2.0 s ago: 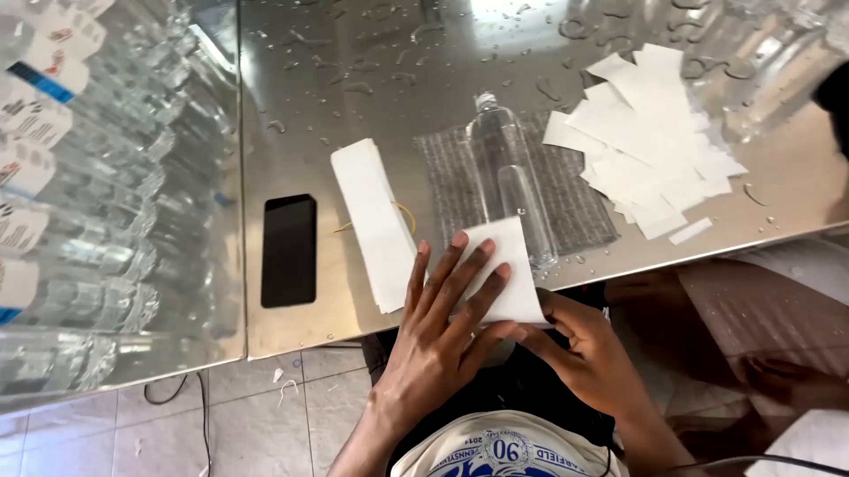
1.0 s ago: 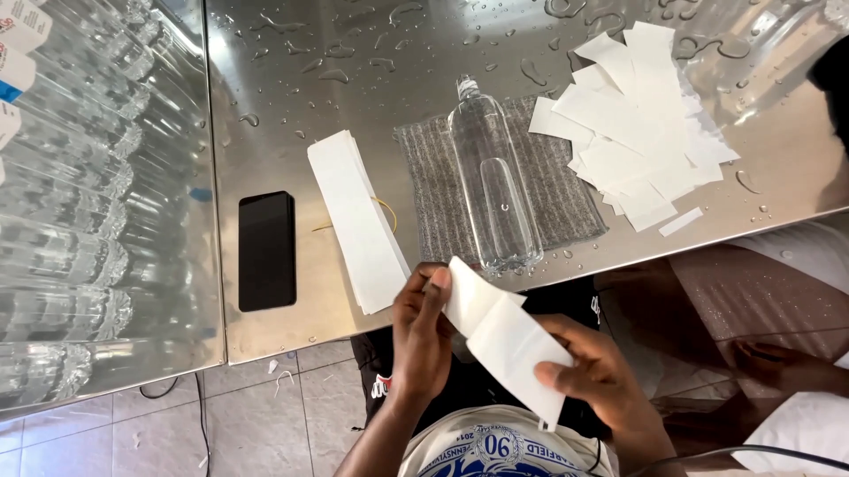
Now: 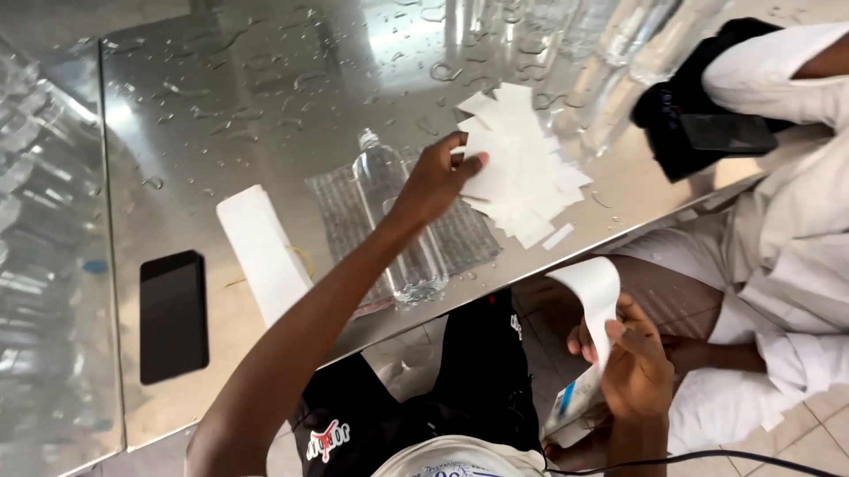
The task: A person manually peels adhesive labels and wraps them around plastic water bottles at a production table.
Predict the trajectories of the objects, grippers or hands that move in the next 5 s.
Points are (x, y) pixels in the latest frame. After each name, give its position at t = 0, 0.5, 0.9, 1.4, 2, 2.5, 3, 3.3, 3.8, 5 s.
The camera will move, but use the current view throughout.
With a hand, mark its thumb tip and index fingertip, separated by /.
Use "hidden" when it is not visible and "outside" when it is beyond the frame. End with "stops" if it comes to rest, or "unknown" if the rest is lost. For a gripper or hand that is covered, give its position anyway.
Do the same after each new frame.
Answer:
white and blue printed adhesive label: (593, 331) (549, 309) (501, 299) (490, 315) (477, 306) (465, 305) (443, 313) (436, 310) (428, 305) (421, 322)
long white backing paper strip: (593, 294) (547, 305) (504, 297) (548, 317) (537, 329) (529, 305) (560, 299) (550, 298) (523, 303) (507, 305)
left hand: (486, 154)/(467, 134) (524, 296)/(512, 312) (520, 330)/(525, 319) (495, 344)/(494, 309) (489, 334)/(490, 299) (482, 330)/(490, 311) (439, 334)/(435, 299) (416, 324)/(421, 297) (407, 317)/(412, 291) (390, 324)/(396, 308)
right hand: (613, 327)/(599, 304) (564, 314)/(564, 252) (529, 363)/(544, 320) (578, 325)/(569, 335) (572, 352)/(562, 355) (510, 344)/(504, 321) (570, 313)/(565, 312) (564, 309)/(558, 306) (523, 349)/(509, 320) (511, 337)/(506, 314)

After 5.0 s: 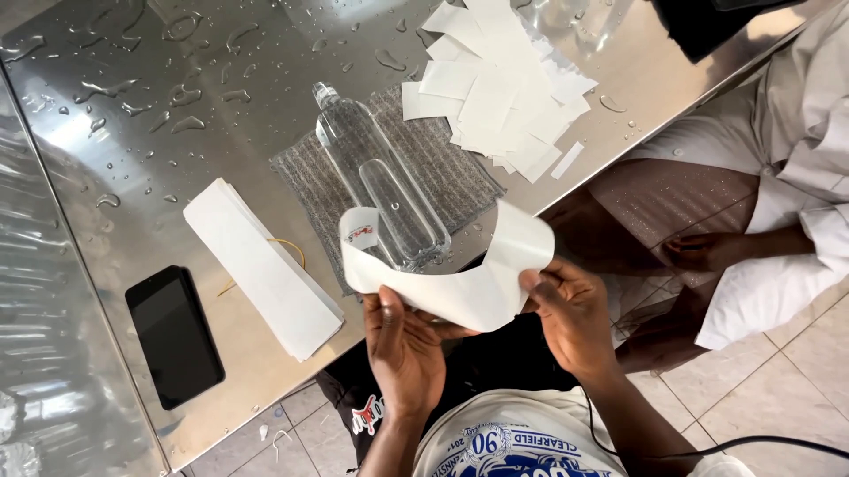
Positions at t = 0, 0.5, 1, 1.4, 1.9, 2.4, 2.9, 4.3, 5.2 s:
white and blue printed adhesive label: (424, 289) (412, 307) (403, 320) (544, 305) (546, 316) (449, 355) (406, 200) (368, 117) (368, 116)
long white backing paper strip: (517, 249) (505, 51) (506, 43) stops
right hand: (528, 284)/(518, 258) (535, 61)/(545, 21) (562, 366)/(522, 315) (589, 375)/(540, 308) (547, 346)/(537, 263) (504, 341)/(515, 293) (458, 197)/(479, 231) (398, 98)/(411, 79) (393, 94)/(407, 70)

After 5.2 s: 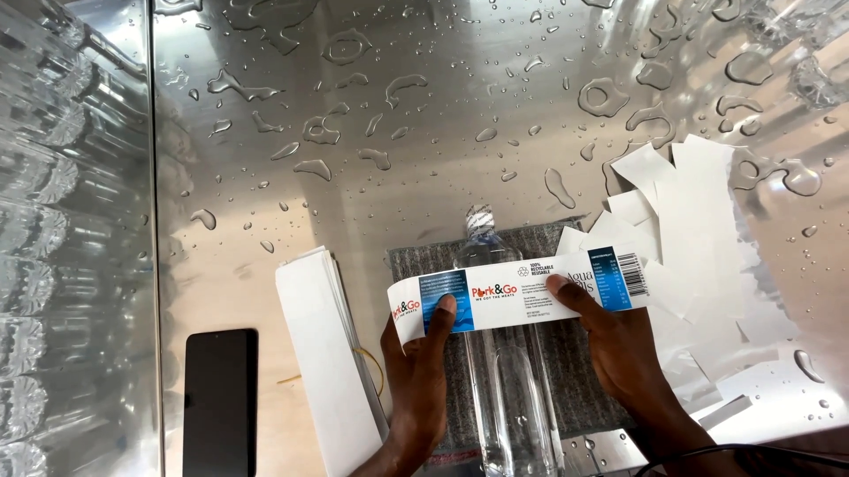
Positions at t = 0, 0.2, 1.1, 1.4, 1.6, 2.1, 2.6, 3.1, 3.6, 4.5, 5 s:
clear plastic water bottle: (504, 348) (504, 348) outside outside outside (536, 461) outside (544, 442) outside outside outside
white and blue printed adhesive label: (515, 293) (512, 293) outside outside outside outside outside outside (475, 448) outside outside
left hand: (447, 304)/(438, 292) (449, 303)/(443, 291) outside outside outside outside/(504, 439) outside/(506, 444) outside/(475, 421) outside outside outside
right hand: (555, 285)/(576, 248) (548, 285)/(568, 254) outside/(717, 386) outside/(611, 434) outside/(624, 450) outside outside outside/(542, 378) outside/(522, 444) outside outside

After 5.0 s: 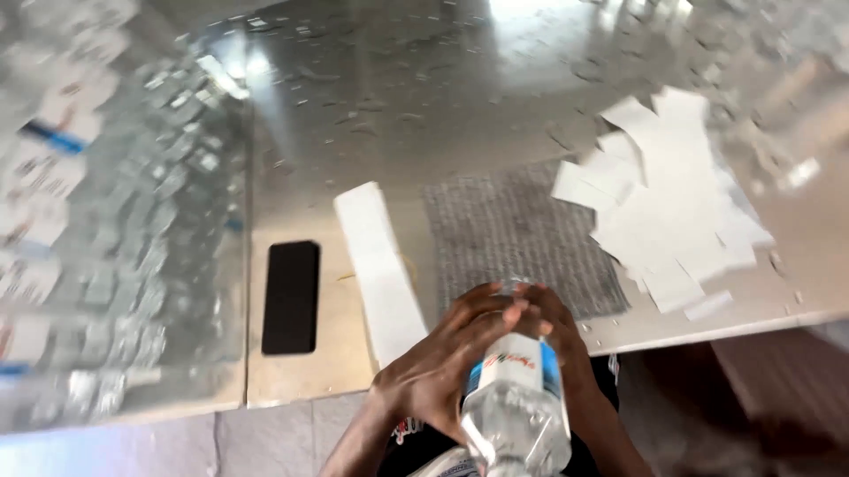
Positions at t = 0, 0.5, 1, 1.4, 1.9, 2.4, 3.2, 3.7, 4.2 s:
clear plastic water bottle: (515, 391) (375, 357) outside outside outside stops
white and blue printed adhesive label: (513, 364) (258, 414) (23, 460) (2, 426) outside stops
left hand: (485, 472)/(512, 310) (422, 406)/(372, 324) (83, 416)/outside (62, 381)/outside (63, 367)/outside (71, 373)/outside unknown
right hand: (521, 355)/(521, 312) (490, 368)/(548, 297) (580, 292)/(571, 266) (553, 332)/(546, 311) (530, 357)/(529, 306) (534, 366)/(549, 322) (697, 234)/(738, 196) outside outside

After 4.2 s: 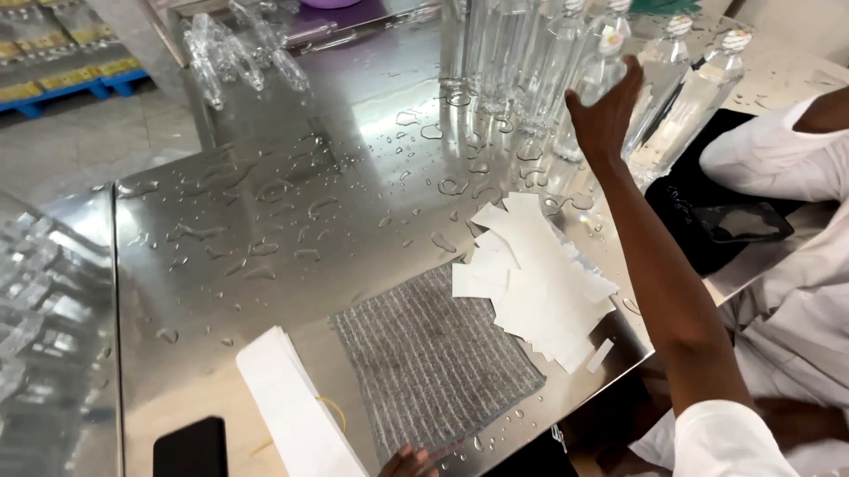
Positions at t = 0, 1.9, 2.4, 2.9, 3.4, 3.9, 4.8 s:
clear plastic water bottle: (593, 95) (439, 366) stops
white and blue printed adhesive label: hidden (286, 445) (286, 445) (286, 445) (286, 445) (290, 452) outside
left hand: (438, 473)/(442, 454) outside outside outside outside outside outside

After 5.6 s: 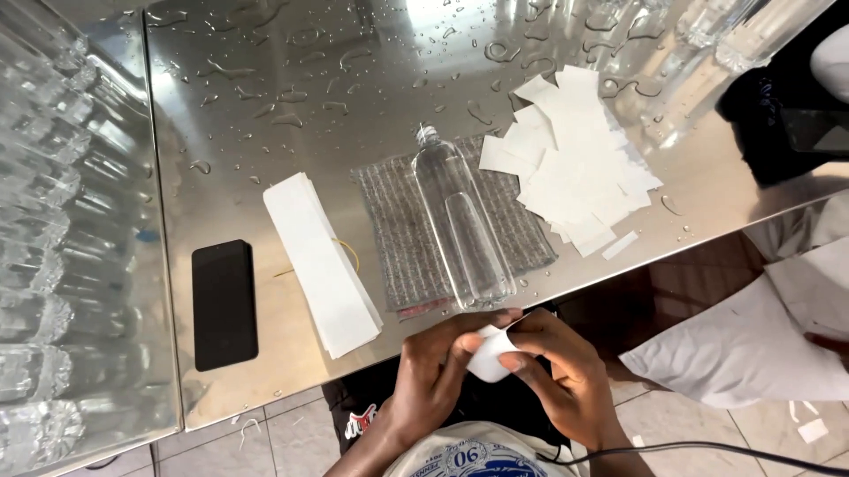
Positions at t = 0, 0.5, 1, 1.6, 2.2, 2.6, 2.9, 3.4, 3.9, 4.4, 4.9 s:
white and blue printed adhesive label: (492, 352) (539, 358) (591, 355) (661, 300) (572, 281) (565, 304) (545, 297) (543, 291) (535, 263) (537, 278) (510, 277)
short white backing paper piece: hidden (498, 290) (548, 254) hidden hidden hidden hidden hidden hidden hidden hidden
long white backing paper strip: hidden (541, 339) (587, 338) (671, 298) (585, 282) (585, 304) (647, 302) (623, 299) (614, 278) (605, 278) (621, 280)
left hand: (477, 337)/(500, 322) (479, 307)/(499, 288) (537, 258)/(545, 245) (592, 296)/(605, 313) (589, 316)/(593, 310) (594, 334)/(597, 330) (542, 329)/(545, 290) (597, 377)/(573, 288) (549, 308)/(555, 272) (539, 304)/(547, 272) (497, 295)/(500, 259)
right hand: (507, 356)/(497, 350) (564, 345)/(532, 311) (624, 348)/(587, 320) (699, 311)/(713, 278) (603, 352)/(623, 310) (627, 337)/(606, 332) (674, 306)/(653, 313) (670, 312)/(649, 310) (637, 351)/(609, 284) (613, 307)/(590, 313) (645, 291)/(626, 300)

